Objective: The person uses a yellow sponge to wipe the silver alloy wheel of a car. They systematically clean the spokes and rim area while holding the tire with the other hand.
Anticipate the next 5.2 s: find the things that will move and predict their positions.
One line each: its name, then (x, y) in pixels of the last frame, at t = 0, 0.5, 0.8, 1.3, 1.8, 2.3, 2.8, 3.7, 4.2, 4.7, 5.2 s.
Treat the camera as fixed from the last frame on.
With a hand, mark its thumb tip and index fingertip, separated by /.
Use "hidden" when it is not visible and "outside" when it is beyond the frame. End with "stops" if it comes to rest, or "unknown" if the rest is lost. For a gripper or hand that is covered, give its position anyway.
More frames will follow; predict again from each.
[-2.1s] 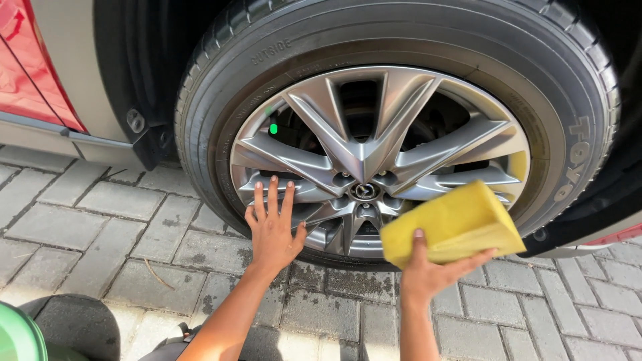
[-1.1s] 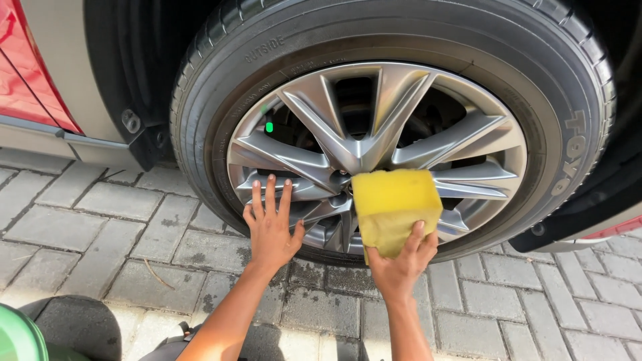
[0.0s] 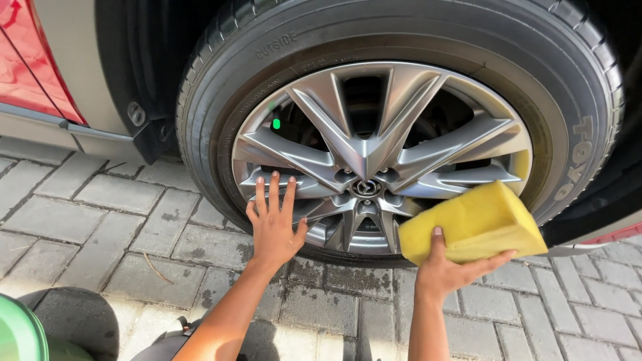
yellow sponge: (471, 226) (397, 209) (464, 221) (428, 213) (358, 215) (435, 218) (372, 214) (426, 218) (353, 221) (442, 224) (442, 220)
right hand: (440, 236)/(512, 251) (374, 232)/(420, 222) (430, 225)/(503, 249) (398, 226)/(454, 222) (345, 238)/(384, 229) (406, 231)/(462, 242) (362, 230)/(404, 230) (401, 225)/(452, 240) (342, 241)/(379, 233) (406, 232)/(480, 245) (405, 231)/(481, 240)

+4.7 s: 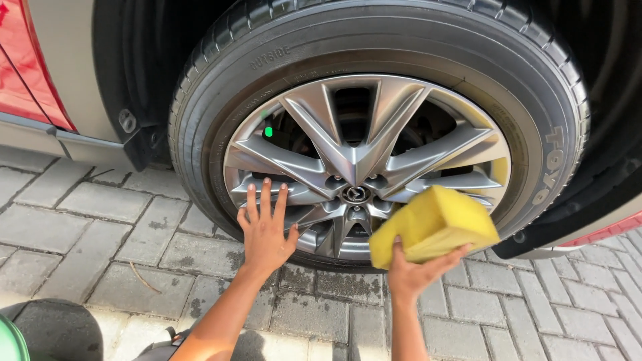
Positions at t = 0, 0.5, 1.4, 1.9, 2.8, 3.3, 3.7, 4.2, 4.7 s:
yellow sponge: (433, 228) (433, 223) (434, 224) (434, 220) (436, 224) (394, 215) (420, 221) (417, 216) (390, 217)
right hand: (399, 236)/(470, 247) (398, 235)/(472, 242) (401, 232)/(474, 245) (399, 229)/(474, 239) (403, 231)/(476, 247) (368, 241)/(420, 233) (385, 231)/(456, 238) (385, 232)/(446, 229) (362, 244)/(416, 229)

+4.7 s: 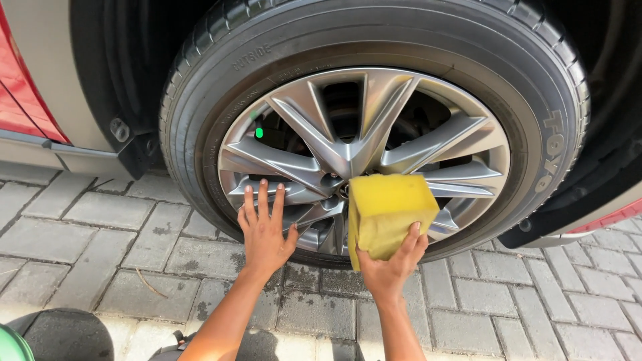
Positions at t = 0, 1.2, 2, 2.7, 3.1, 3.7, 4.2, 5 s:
yellow sponge: (391, 215) (449, 220) (429, 212) (445, 217) (408, 207) (366, 207) (428, 210) (371, 208)
right hand: (365, 243)/(419, 226) (416, 225)/(490, 242) (390, 227)/(455, 240) (412, 224)/(485, 238) (384, 226)/(436, 224) (358, 234)/(395, 219) (387, 226)/(452, 232) (361, 235)/(397, 216)

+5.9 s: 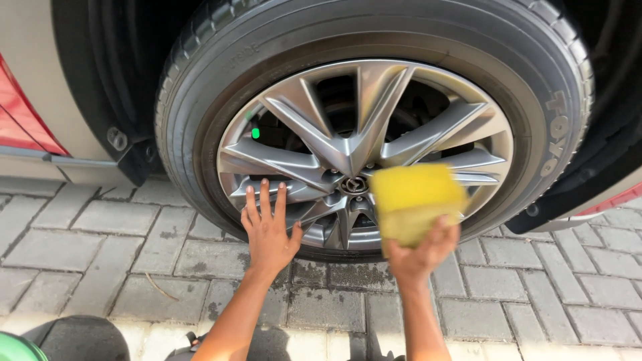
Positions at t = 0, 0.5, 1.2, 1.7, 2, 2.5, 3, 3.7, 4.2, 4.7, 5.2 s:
yellow sponge: (417, 204) (393, 214) (418, 223) (428, 223) (466, 223) (398, 212) (391, 211) (384, 212) (420, 212) (462, 216) (356, 212)
right hand: (393, 221)/(438, 209) (372, 233)/(419, 221) (392, 240)/(445, 236) (408, 228)/(457, 223) (438, 231)/(506, 241) (383, 233)/(426, 224) (367, 238)/(419, 218) (364, 232)/(413, 222) (384, 222)/(447, 214) (435, 228)/(507, 233) (355, 240)/(383, 212)

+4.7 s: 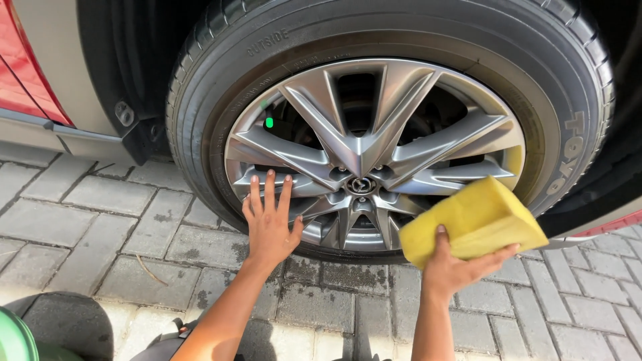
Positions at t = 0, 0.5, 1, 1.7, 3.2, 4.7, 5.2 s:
yellow sponge: (472, 223) (366, 210) (444, 220) (452, 223) (456, 221) (442, 215) (458, 212)
right hand: (443, 233)/(516, 243) (361, 238)/(395, 213) (412, 225)/(486, 229) (423, 227)/(497, 248) (426, 223)/(499, 248) (403, 222)/(474, 227) (422, 226)/(496, 225)

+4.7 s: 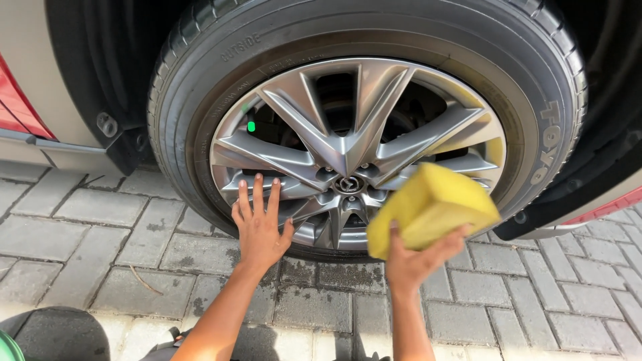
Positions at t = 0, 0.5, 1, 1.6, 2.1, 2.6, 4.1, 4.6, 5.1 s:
yellow sponge: (433, 211) (449, 207) (374, 208) (390, 208) (449, 213) (366, 206) (355, 205) (408, 210) (445, 204)
right hand: (396, 220)/(466, 221) (415, 223)/(487, 218) (359, 234)/(404, 209) (371, 234)/(420, 209) (418, 226)/(490, 229) (355, 231)/(397, 210) (348, 232)/(386, 208) (369, 221)/(438, 214) (409, 222)/(481, 218)

